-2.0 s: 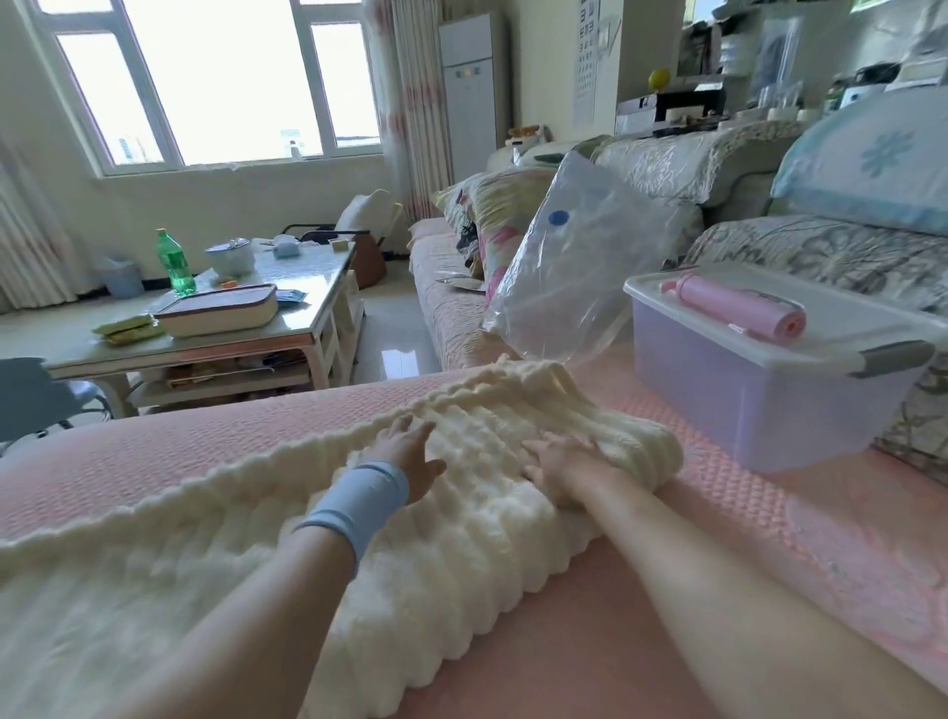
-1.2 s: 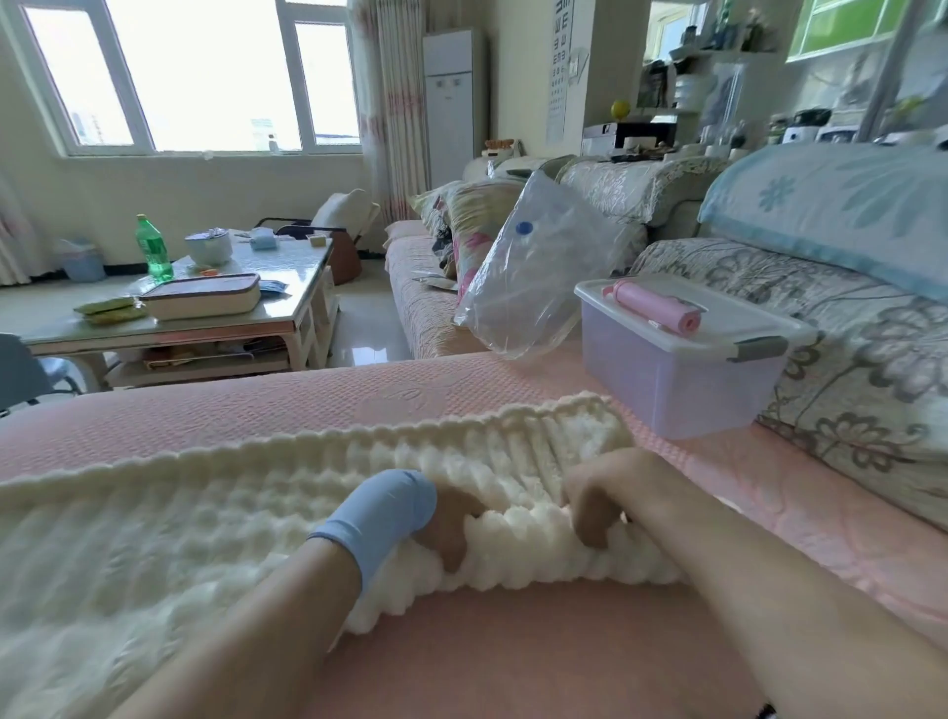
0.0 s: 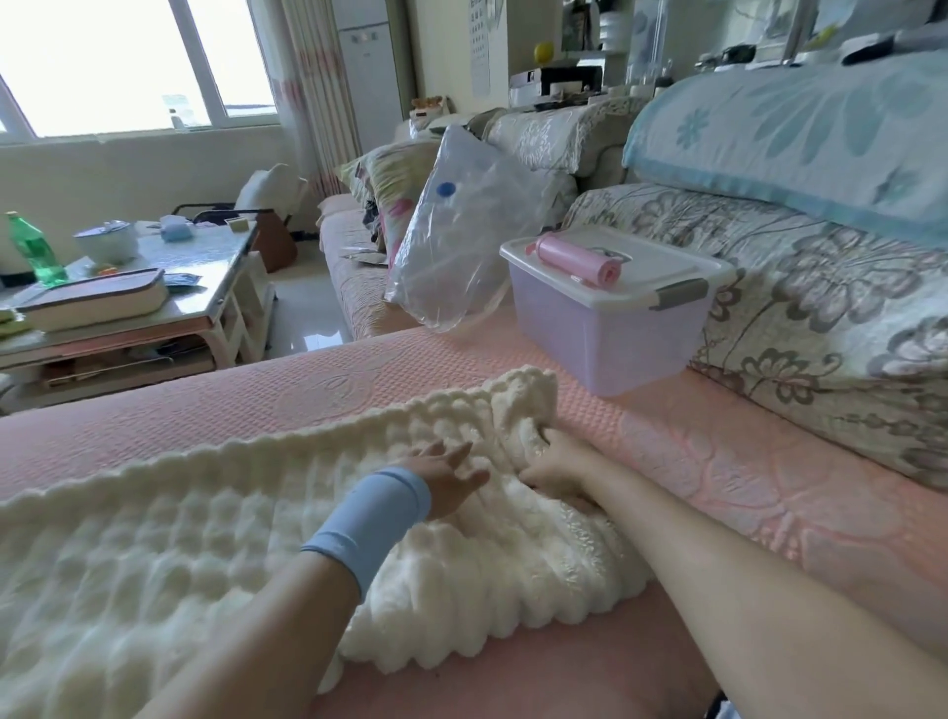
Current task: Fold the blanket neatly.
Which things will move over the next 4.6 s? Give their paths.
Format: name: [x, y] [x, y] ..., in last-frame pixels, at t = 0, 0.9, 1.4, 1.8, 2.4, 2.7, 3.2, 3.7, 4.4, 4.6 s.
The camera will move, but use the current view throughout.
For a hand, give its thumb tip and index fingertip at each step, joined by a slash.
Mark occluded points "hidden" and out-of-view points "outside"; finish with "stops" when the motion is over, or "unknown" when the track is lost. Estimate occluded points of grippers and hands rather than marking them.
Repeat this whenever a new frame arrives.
cream ribbed fluffy blanket: [274, 534] [274, 531] [157, 620] [214, 634] [115, 619] [136, 644] [88, 599] [176, 556] [133, 627] [117, 636]
left hand: [486, 469]/[468, 439] [470, 407]/[464, 386] unknown
right hand: [522, 480]/[528, 438] [525, 427]/[519, 383] [306, 520]/[294, 462] [349, 486]/[365, 504] [409, 514]/[411, 490] [255, 548]/[293, 529] [353, 477]/[356, 458] [379, 457]/[382, 412] [359, 511]/[360, 465] [373, 488]/[382, 437]

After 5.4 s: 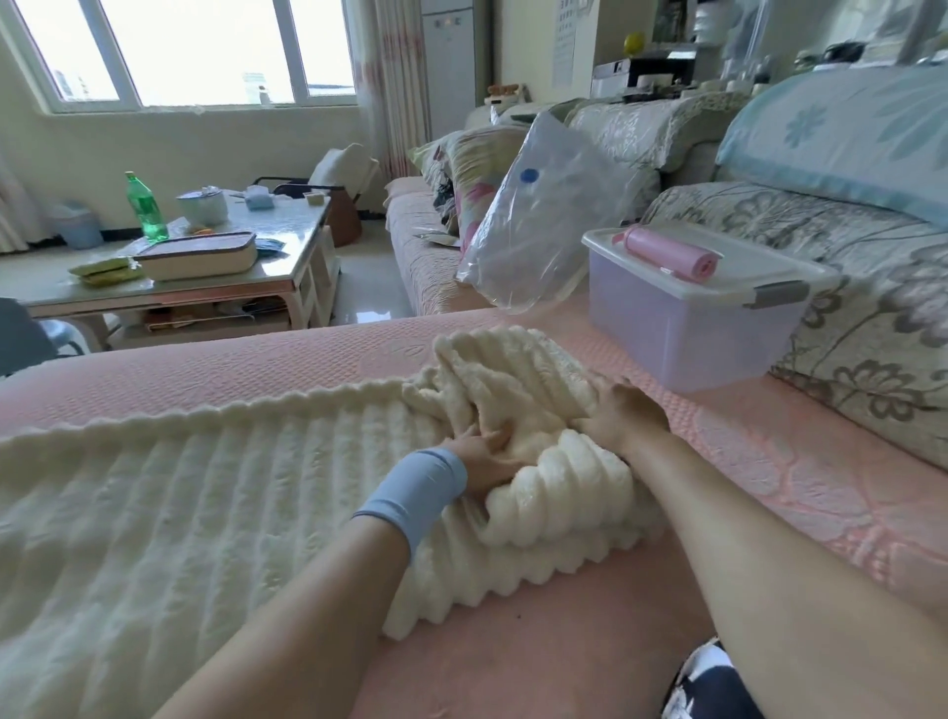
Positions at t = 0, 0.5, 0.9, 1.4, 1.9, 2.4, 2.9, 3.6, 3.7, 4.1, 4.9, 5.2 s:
cream ribbed fluffy blanket: [333, 489] [325, 497] [281, 542] [248, 556] [287, 543] [314, 533] [265, 545] [270, 507] [255, 495] [357, 475] [380, 467] [343, 496]
left hand: [533, 462]/[509, 418] [530, 477]/[501, 441] [316, 360]/[338, 348] [260, 511]/[276, 505] [325, 427]/[311, 403] [331, 401]/[310, 383] [321, 463]/[308, 447] [347, 483]/[321, 440] [362, 472]/[337, 431] [479, 452]/[454, 413] [456, 461]/[439, 439] [305, 504]/[325, 519]
right hand: [572, 420]/[587, 372] [548, 421]/[577, 403] [426, 391]/[394, 392] [326, 509]/[339, 429] [347, 410]/[351, 378] [343, 412]/[358, 371] [331, 439]/[344, 396] [396, 468]/[418, 430] [411, 462]/[425, 425] [533, 412]/[540, 383] [501, 421]/[534, 426] [416, 379]/[392, 391]

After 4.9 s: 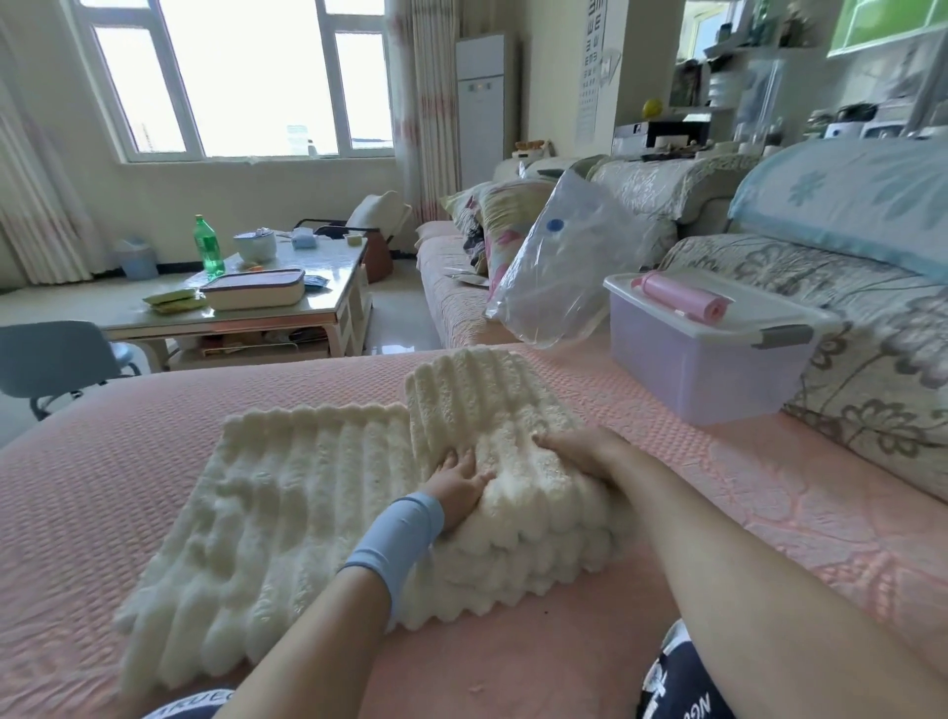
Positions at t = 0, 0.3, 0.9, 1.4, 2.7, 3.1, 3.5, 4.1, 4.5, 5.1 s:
cream ribbed fluffy blanket: [422, 474] [403, 489] [272, 521] [343, 503] [436, 510] [435, 506] [419, 494] [431, 475] [438, 437] [454, 451]
left hand: [489, 471]/[473, 454] [362, 500]/[378, 514] [233, 446]/[199, 447] [321, 447]/[281, 424] [392, 406]/[379, 385] [392, 430]/[373, 409] [385, 472]/[370, 440] [329, 506]/[360, 476] [320, 464]/[308, 492] [433, 429]/[393, 390]
right hand: [530, 437]/[558, 445] [465, 394]/[443, 404] [298, 461]/[320, 428] [367, 449]/[376, 417] [401, 427]/[413, 385] [403, 430]/[422, 390] [383, 480]/[389, 440] [363, 644]/[334, 531] [388, 508]/[415, 436] [476, 415]/[466, 377]

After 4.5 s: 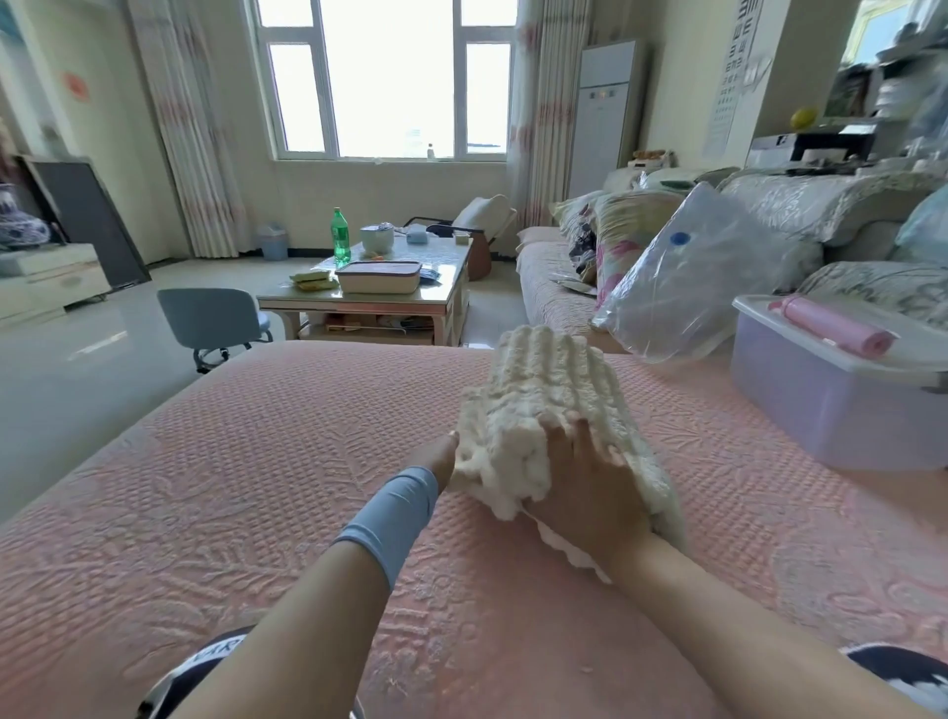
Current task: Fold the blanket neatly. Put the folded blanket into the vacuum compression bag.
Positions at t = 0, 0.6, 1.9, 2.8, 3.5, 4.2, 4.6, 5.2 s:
cream ribbed fluffy blanket: [560, 430] [574, 446] [538, 438] [705, 467] [683, 475] [689, 435] stops
clear vacuum bag with blue valve: [699, 277] [699, 277] [699, 277] [699, 277] [699, 277] [699, 277] [699, 277] [677, 277]
left hand: [458, 434]/[440, 458] [572, 418]/[529, 379] [543, 498]/[550, 406] [699, 412]/[688, 416] [669, 421]/[634, 389] [660, 320]/[650, 323] [636, 353]/[636, 344] [630, 354]/[621, 314]
right hand: [519, 484]/[550, 423] [612, 412]/[603, 376] [588, 456]/[571, 389] [732, 459]/[760, 462] [750, 443]/[770, 415] [699, 333]/[707, 345] [658, 349]/[661, 342] [642, 328]/[648, 328]

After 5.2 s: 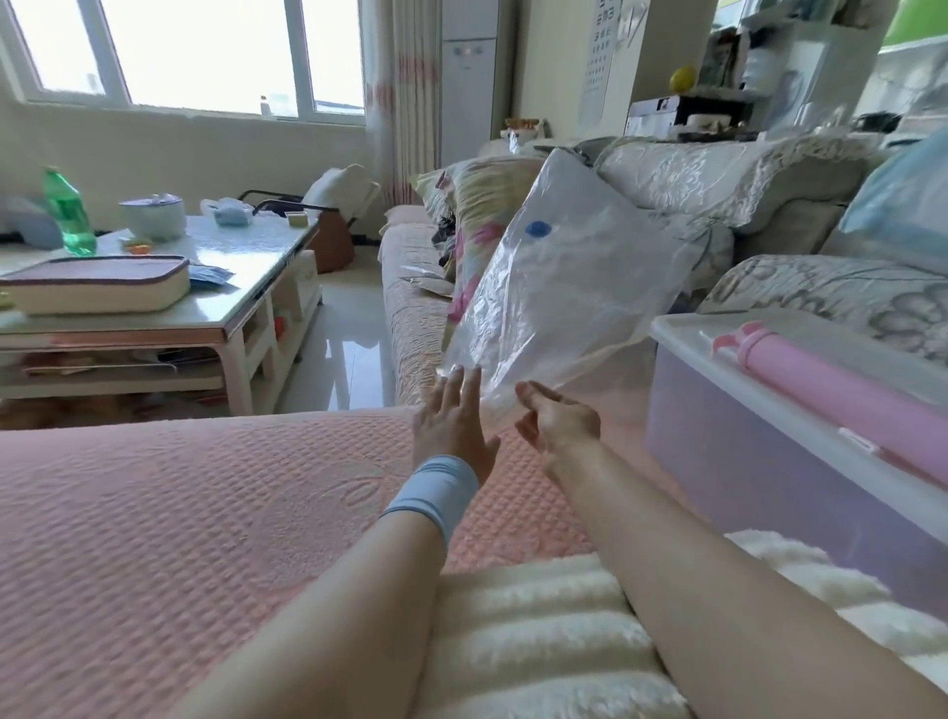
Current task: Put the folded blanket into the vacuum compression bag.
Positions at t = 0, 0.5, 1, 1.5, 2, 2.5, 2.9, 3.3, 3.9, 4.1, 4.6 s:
clear vacuum bag with blue valve: [563, 289] [477, 304] outside hidden outside outside outside hidden hidden hidden hidden
left hand: [493, 434]/[473, 362] [314, 458]/[377, 445] unknown
right hand: [511, 388]/[520, 389] [410, 421]/[423, 418] outside unknown

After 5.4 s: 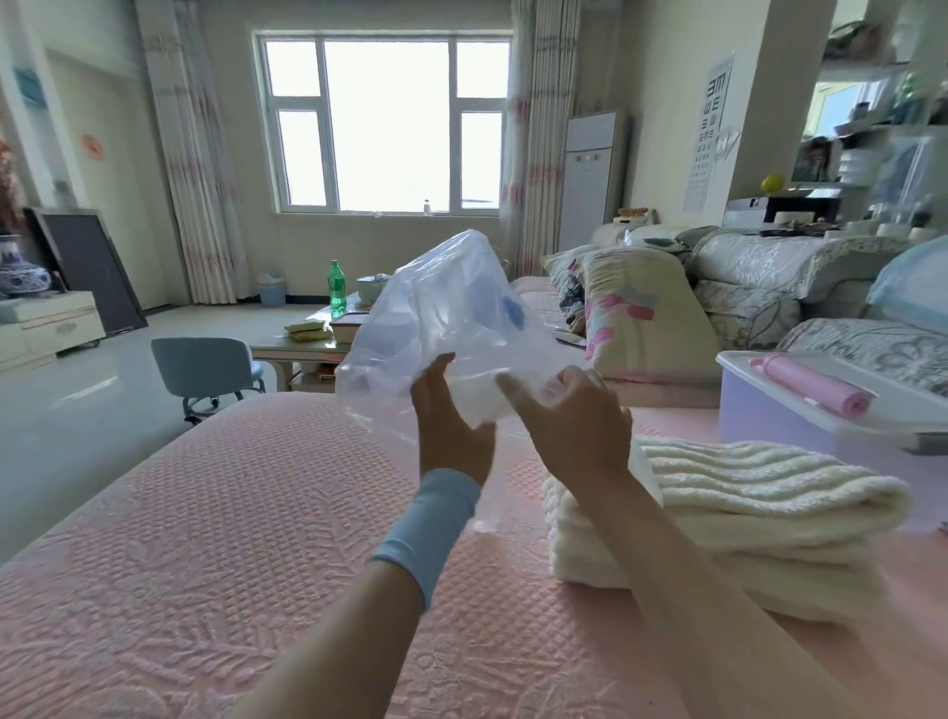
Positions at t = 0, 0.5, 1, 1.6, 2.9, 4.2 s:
clear vacuum bag with blue valve: [459, 348] [387, 413] [319, 497] [312, 521] [286, 567] [273, 553]
left hand: [494, 416]/[457, 355] [328, 442]/[374, 433] [307, 557]/[301, 567] [275, 529]/[282, 496] [355, 504]/[338, 513] [392, 598]/[358, 562]
right hand: [504, 377]/[548, 393] [480, 513]/[435, 435] [442, 519]/[435, 476] [411, 554]/[417, 500] [441, 496]/[441, 470] [415, 584]/[426, 519]

